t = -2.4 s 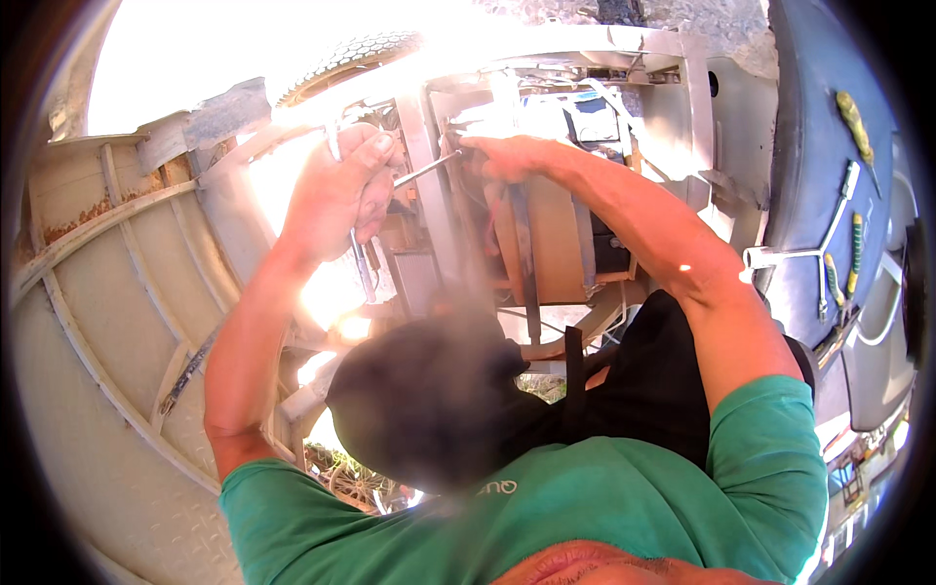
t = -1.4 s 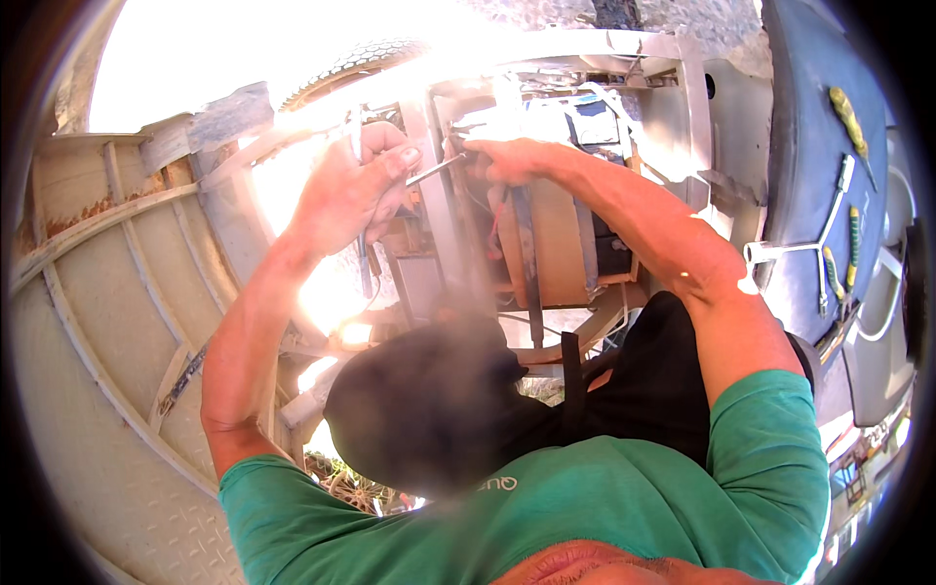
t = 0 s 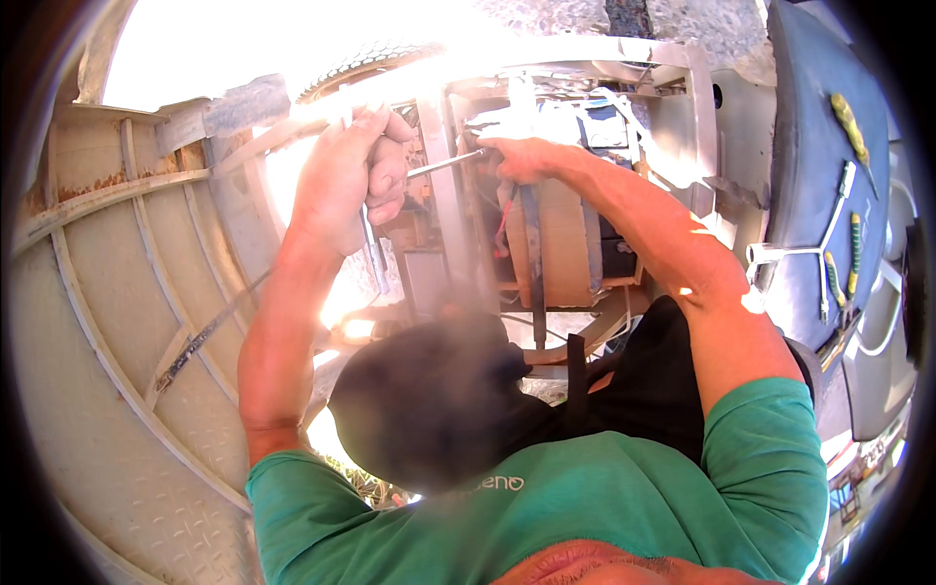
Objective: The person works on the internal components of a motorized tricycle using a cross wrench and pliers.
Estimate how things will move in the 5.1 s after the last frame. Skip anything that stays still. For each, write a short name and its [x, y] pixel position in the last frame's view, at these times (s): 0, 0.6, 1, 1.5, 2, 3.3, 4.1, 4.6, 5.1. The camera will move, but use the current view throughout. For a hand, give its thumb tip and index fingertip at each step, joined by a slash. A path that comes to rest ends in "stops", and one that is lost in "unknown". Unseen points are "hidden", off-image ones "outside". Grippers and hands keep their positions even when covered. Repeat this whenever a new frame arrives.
silver T-handle socket wrench: [411, 174] [406, 192] [409, 192] [426, 180] [431, 170] [380, 275] stops
left hand: [378, 109]/[404, 139] [348, 142]/[384, 162] [336, 150]/[373, 154] [366, 131]/[395, 146] [404, 116]/[422, 151] [324, 262]/[348, 267] [320, 250]/[341, 260] [331, 255]/[354, 263] [341, 255]/[360, 259]
right hand: [500, 170]/[481, 141] [499, 171]/[481, 141] [495, 173]/[479, 143] [488, 173]/[479, 143] [492, 173]/[481, 147] [488, 157]/[487, 134] [464, 150]/[470, 149] [503, 136]/[498, 124] [489, 140]/[500, 134]

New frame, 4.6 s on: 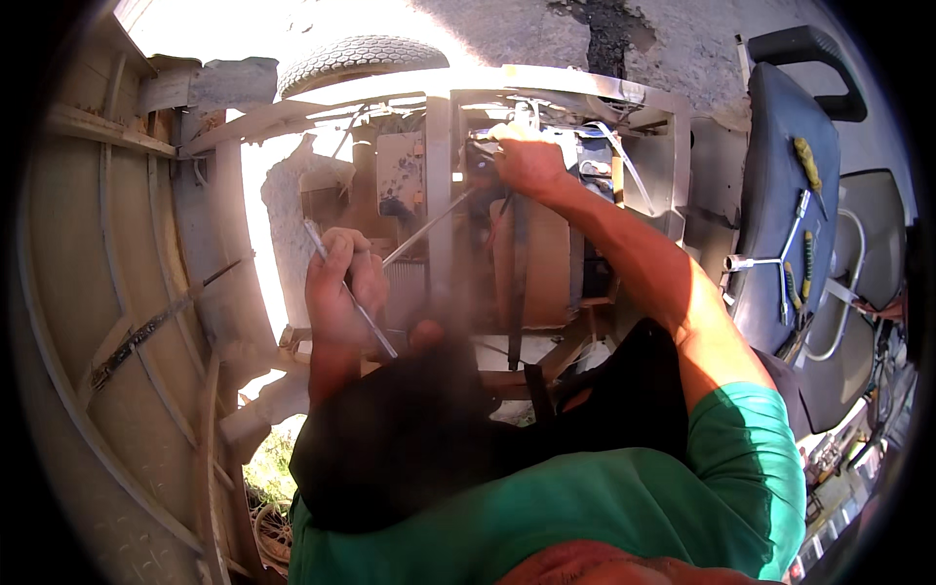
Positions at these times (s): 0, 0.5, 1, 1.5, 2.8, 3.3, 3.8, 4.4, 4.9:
silver T-handle socket wrench: [395, 254] [390, 260] [397, 258] [398, 251] [395, 256] [395, 259] [407, 284] [445, 296] [431, 294]
left hand: [336, 235]/[361, 248] [345, 238]/[367, 245] [356, 234]/[378, 242] [350, 227]/[373, 234] [348, 235]/[371, 238] [350, 237]/[374, 238] [366, 264]/[389, 291] [435, 303]/[431, 324] [415, 298]/[420, 320]
right hand: [504, 152]/[499, 141] [485, 156]/[495, 152] [490, 152]/[495, 153] [488, 154]/[501, 154] [475, 149]/[486, 141] [502, 173]/[500, 166] [521, 241]/[519, 232] [498, 274]/[505, 266] [487, 258]/[500, 259]

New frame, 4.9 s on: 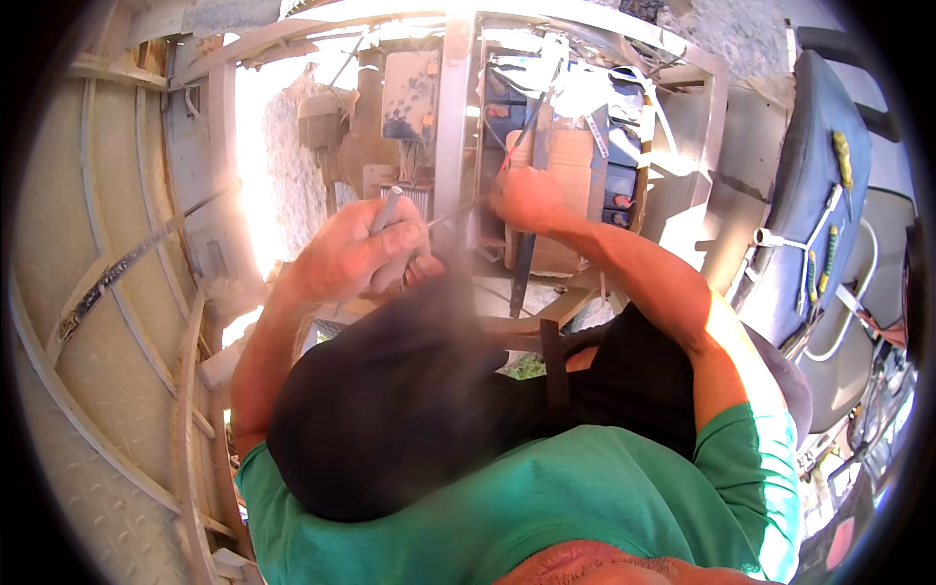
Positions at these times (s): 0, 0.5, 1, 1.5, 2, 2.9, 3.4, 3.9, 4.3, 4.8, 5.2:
silver T-handle socket wrench: [434, 222] [449, 224] [464, 222] [479, 226] [494, 238] [450, 207] [495, 201] [501, 226] [471, 230] [470, 245] [436, 250]
left hand: [416, 225]/[418, 252] [433, 235]/[432, 265] [460, 252]/[446, 270] [489, 292]/[472, 282] [524, 328]/[497, 308] [483, 212]/[496, 251] [512, 232]/[506, 236] [498, 288]/[500, 266] [465, 260]/[446, 249] [427, 209]/[462, 253] [490, 280]/[503, 276]
right hand: [496, 195]/[509, 198] [510, 186]/[511, 187] [521, 202]/[505, 201] [521, 207]/[514, 210] [523, 213]/[514, 214] [520, 216]/[499, 212] [524, 217]/[491, 210] [521, 221]/[490, 211] [521, 219]/[489, 209] [521, 219]/[485, 209] [521, 238]/[486, 219]

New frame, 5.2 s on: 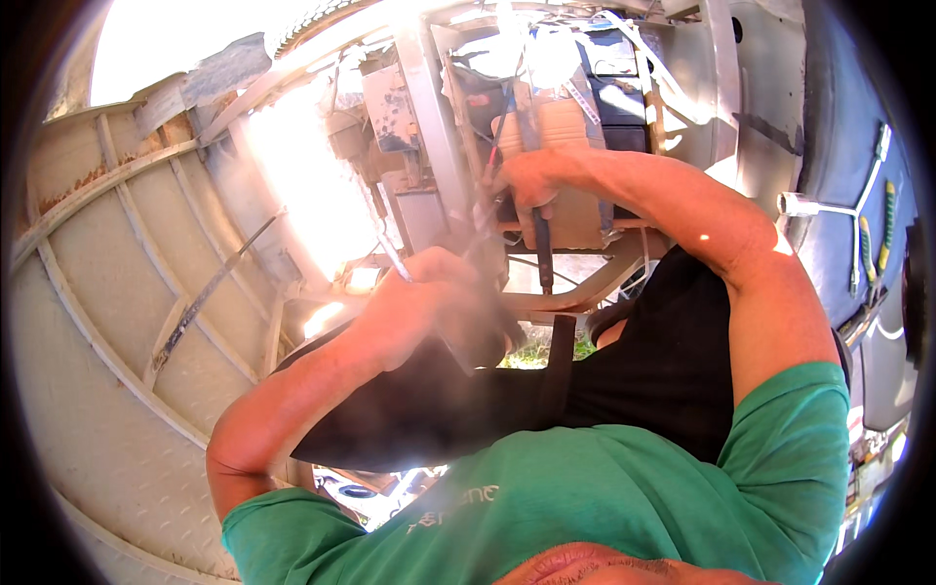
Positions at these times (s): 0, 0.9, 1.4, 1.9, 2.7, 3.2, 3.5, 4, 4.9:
silver T-handle socket wrench: [404, 269] [463, 254] [475, 269] [496, 262] [482, 237] [456, 229] [469, 237] stops
left hand: [456, 288]/[473, 280] [449, 287]/[456, 265] [442, 281]/[455, 261] [471, 276]/[481, 249] [490, 294]/[503, 273] [493, 320]/[455, 303] [504, 310]/[475, 306] [486, 314]/[456, 317] [493, 320]/[457, 322]
right hand: [537, 218]/[504, 202] [534, 217]/[505, 202] [536, 217]/[503, 201] [526, 204]/[514, 204] [522, 198]/[510, 195] [530, 203]/[503, 198] [526, 197]/[500, 197] stops

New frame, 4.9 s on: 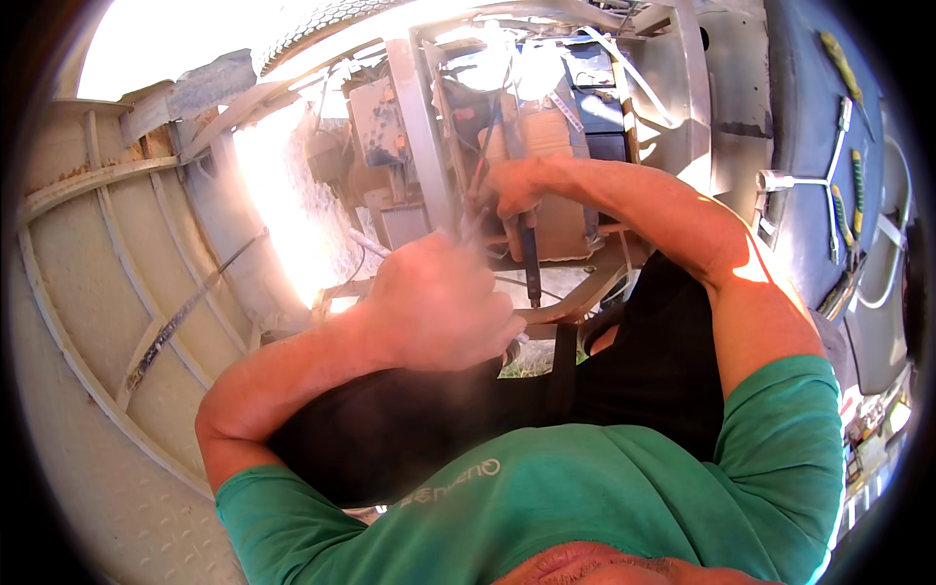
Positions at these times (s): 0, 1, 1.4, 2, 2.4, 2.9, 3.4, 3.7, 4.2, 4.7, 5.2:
silver T-handle socket wrench: [465, 237] [301, 204] [318, 181] [324, 172] [348, 168] [355, 172] [371, 165] [369, 170] [375, 168] [398, 165] [398, 166]
left hand: [498, 319]/[463, 319] [267, 220]/[286, 226] [267, 198]/[301, 197] [256, 186]/[286, 179] [276, 172]/[307, 173] [281, 168]/[313, 172] [295, 163]/[328, 167] [297, 168]/[331, 170] [304, 164]/[336, 167] [335, 172]/[361, 168] [345, 173]/[363, 169]
right hand: [512, 207]/[484, 209] [494, 206]/[489, 201] [476, 184]/[495, 193] [476, 193]/[491, 201] [482, 200]/[496, 199] [476, 197]/[495, 197] [486, 209]/[493, 198] [483, 205]/[490, 197] [489, 206]/[494, 197] [500, 196]/[498, 190] [490, 207]/[490, 196]

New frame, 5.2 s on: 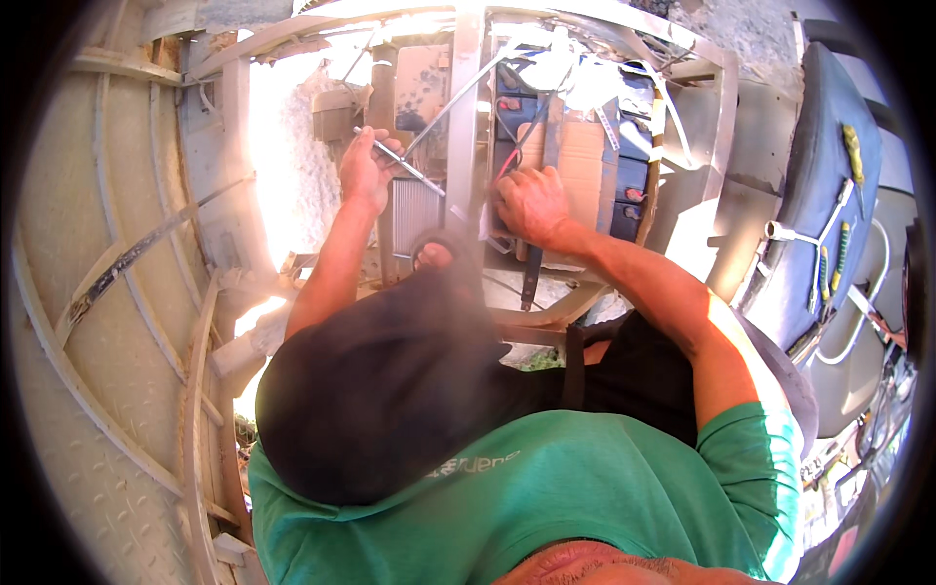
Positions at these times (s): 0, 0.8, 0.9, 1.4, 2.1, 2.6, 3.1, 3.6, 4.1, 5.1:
left hand: [365, 130]/[383, 132] [368, 133]/[382, 135] [369, 132]/[382, 135] [373, 136]/[384, 137] [381, 139]/[389, 139] stops
right hand: [505, 201]/[506, 191] [500, 196]/[504, 194] [501, 196]/[503, 193] [509, 191]/[510, 183] [527, 136]/[530, 128] [528, 136]/[526, 126] [544, 123]/[541, 117] [638, 87]/[644, 85] [673, 92]/[677, 93] [835, 223]/[835, 208]

